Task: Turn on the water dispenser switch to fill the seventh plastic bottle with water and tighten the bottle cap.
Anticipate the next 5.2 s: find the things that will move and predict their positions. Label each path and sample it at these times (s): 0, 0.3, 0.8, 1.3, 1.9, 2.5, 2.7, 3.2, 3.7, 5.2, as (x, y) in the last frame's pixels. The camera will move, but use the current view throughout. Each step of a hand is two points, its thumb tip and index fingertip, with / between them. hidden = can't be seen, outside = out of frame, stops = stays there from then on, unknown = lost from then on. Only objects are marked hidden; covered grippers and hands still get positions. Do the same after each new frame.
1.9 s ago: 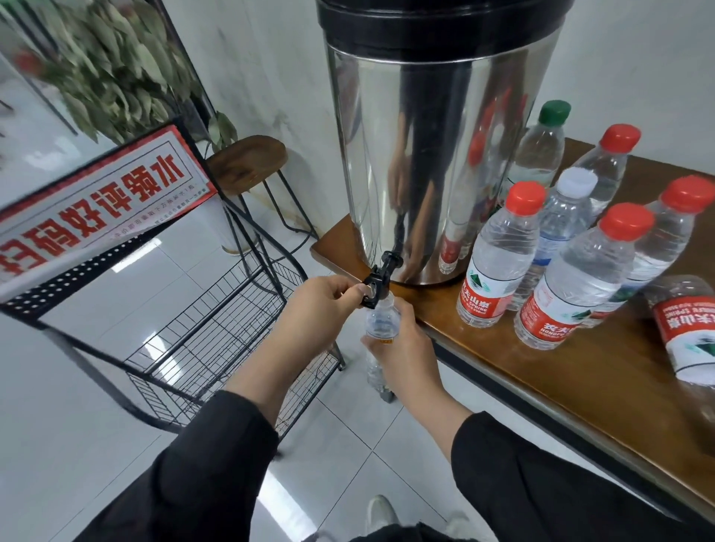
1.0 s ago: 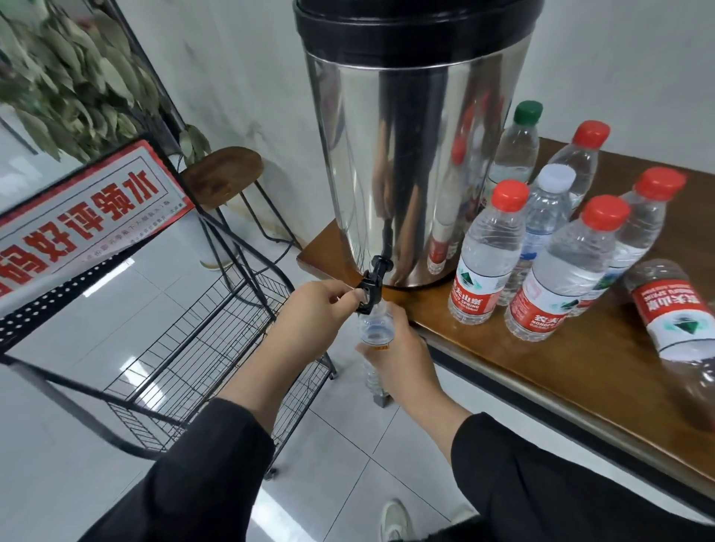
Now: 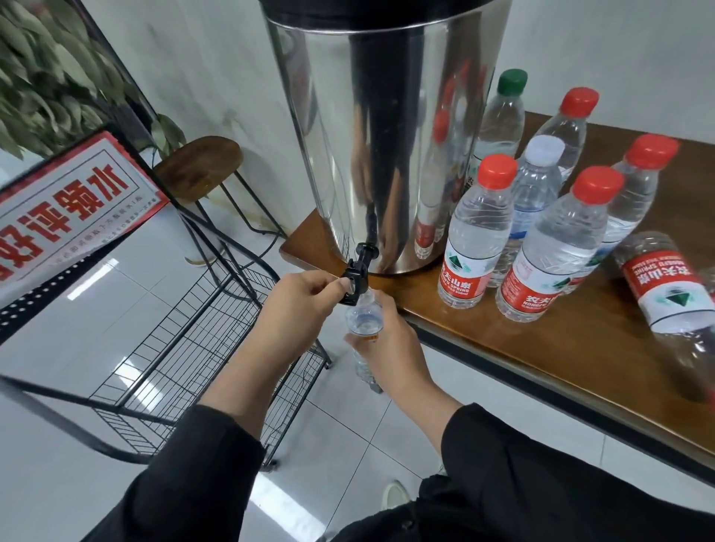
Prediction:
left hand: (347, 278)/(342, 306) (346, 278)/(346, 305) (344, 278)/(341, 307) (343, 277)/(339, 307) (342, 277)/(342, 306) (343, 278)/(337, 313) (345, 279)/(339, 314) (343, 278)/(337, 312) (343, 277)/(328, 310) (343, 278)/(322, 315)

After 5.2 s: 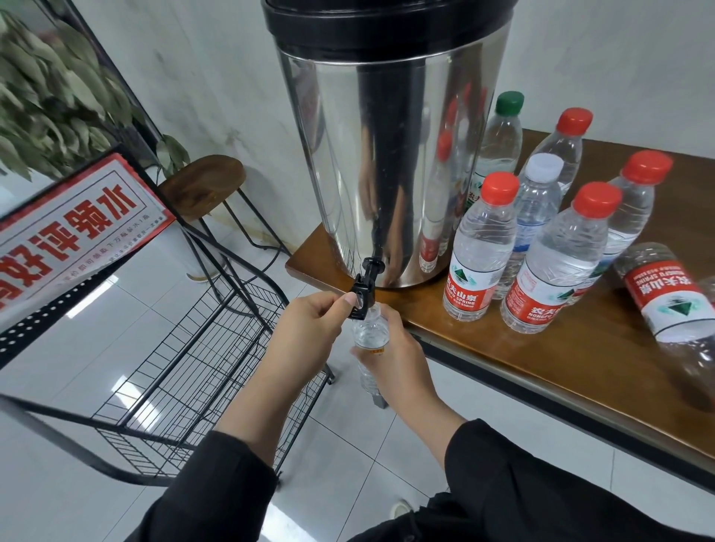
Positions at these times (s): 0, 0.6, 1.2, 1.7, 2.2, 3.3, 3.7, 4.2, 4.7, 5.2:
left hand: (351, 293)/(331, 329) (350, 291)/(337, 324) (350, 292)/(337, 329) (349, 291)/(336, 325) (350, 291)/(346, 317) (361, 325)/(364, 275) (363, 324)/(360, 268) stops

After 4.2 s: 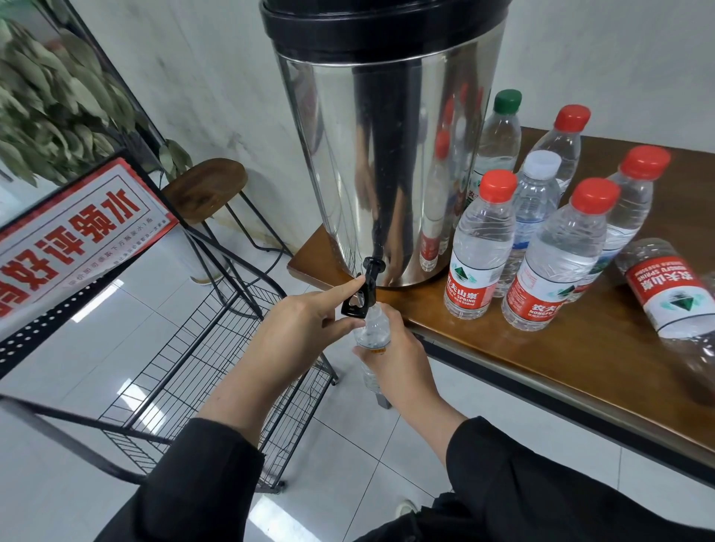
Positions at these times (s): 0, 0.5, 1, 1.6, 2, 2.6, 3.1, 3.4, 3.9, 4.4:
clear plastic bottle with blue label: (373, 339) (374, 337) (374, 337) (373, 338) (372, 336) (374, 337) (379, 346) (379, 354) (353, 382) (317, 453)
black dispenser tap lever: (356, 303) (357, 302) (356, 301) (356, 299) (359, 286) (364, 267) (364, 267) (364, 267) (364, 267) hidden
left hand: (362, 325)/(362, 270) (362, 325)/(362, 268) (362, 320)/(361, 265) (363, 318)/(362, 264) (361, 294)/(366, 264) (294, 309)/(316, 289) (326, 329)/(330, 312) (364, 383)/(353, 335) (381, 395)/(358, 363) (339, 453)/(310, 443)
right hand: (354, 349)/(378, 304) (354, 350)/(379, 304) (353, 348)/(378, 304) (355, 348)/(380, 303) (355, 347)/(380, 302) (354, 350)/(380, 306) (357, 356)/(384, 311) (361, 367)/(382, 318) (342, 405)/(344, 351) (323, 435)/(317, 407)

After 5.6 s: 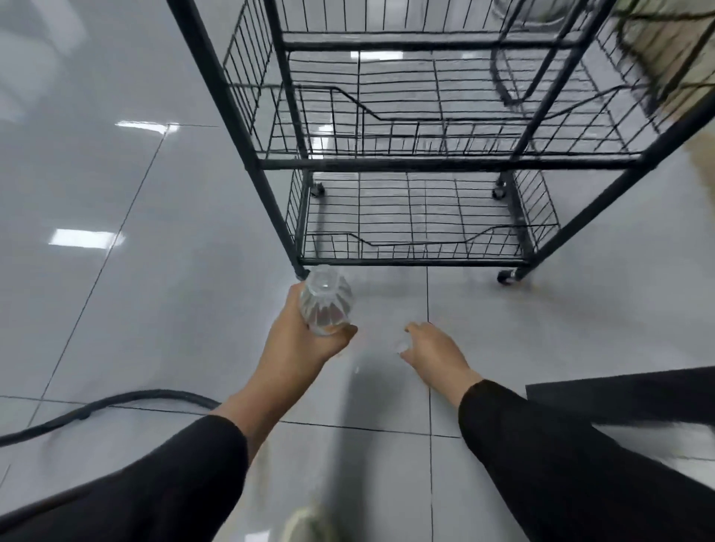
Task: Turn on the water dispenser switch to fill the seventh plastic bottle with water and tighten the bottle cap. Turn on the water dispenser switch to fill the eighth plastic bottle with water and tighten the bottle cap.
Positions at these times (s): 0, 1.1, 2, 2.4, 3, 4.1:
clear plastic bottle with blue label: (325, 305) (505, 262) hidden hidden hidden hidden
white bottle cap: (403, 345) (701, 16) hidden hidden hidden hidden
left hand: (351, 329)/(329, 296) (560, 304)/(510, 236) unknown
right hand: (403, 349)/(408, 334) (668, 77)/(650, 36) unknown

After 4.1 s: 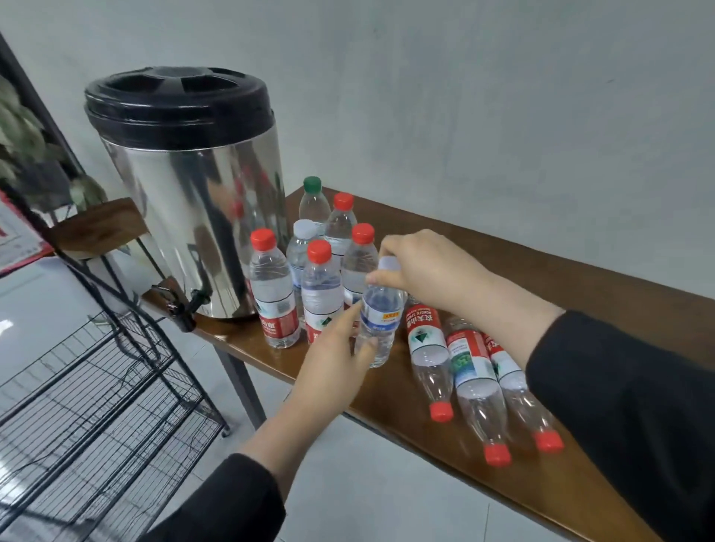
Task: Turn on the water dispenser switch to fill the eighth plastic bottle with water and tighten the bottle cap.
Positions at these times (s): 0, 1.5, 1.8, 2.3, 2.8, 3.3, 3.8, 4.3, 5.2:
clear plastic bottle with blue label: (379, 318) (329, 298) stops
clear plastic bottle with red and white label: (427, 349) (436, 345) (452, 335) (450, 318) (473, 367) (357, 422) (108, 459) (117, 401) (158, 380)
red bottle cap: (441, 411) (447, 407) (440, 396) (431, 382) (462, 338) (367, 356) (101, 352) (102, 248) hidden
left hand: (374, 334)/(367, 295) (455, 402)/(418, 354) (435, 392)/(424, 380) (411, 405)/(415, 383) (435, 381)/(404, 334) (392, 401)/(347, 347) (178, 417)/(162, 368) (171, 393)/(161, 356) (202, 369)/(192, 335)
right hand: (364, 276)/(389, 265) (441, 256)/(439, 257) (453, 375)/(425, 355) (439, 375)/(407, 360) (437, 353)/(436, 328) (328, 346)/(365, 358) (95, 357)/(128, 364) (120, 238)/(154, 265) (166, 302)/(170, 303)

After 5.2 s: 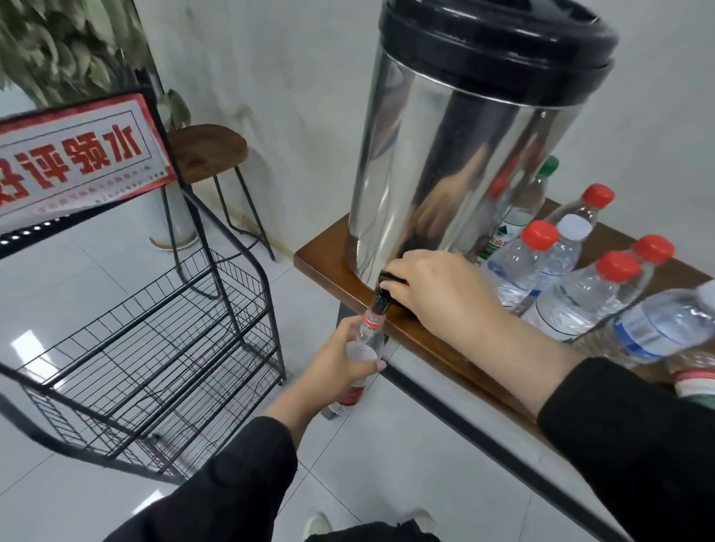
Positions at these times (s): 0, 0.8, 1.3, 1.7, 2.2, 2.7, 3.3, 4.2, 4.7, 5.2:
clear plastic bottle with red and white label: (355, 367) (361, 361) (362, 364) (366, 363) (366, 363) (367, 362) (366, 359) stops
red bottle cap: hidden (445, 331) (423, 336) (418, 329) hidden hidden hidden (421, 318) stops
black dispenser tap lever: (390, 280) (383, 309) stops
left hand: (386, 358)/(369, 316) (388, 356)/(371, 314) (388, 362)/(375, 321) (387, 361)/(376, 327) (390, 362)/(377, 331) (389, 363)/(376, 326) (388, 361)/(374, 321) (386, 360)/(369, 326) stops
right hand: (386, 284)/(394, 287) (429, 311)/(413, 308) (425, 300)/(423, 335) (412, 304)/(403, 321) (420, 298)/(413, 326) (412, 290)/(393, 286) (422, 284)/(401, 289) (386, 325)/(378, 287) stops

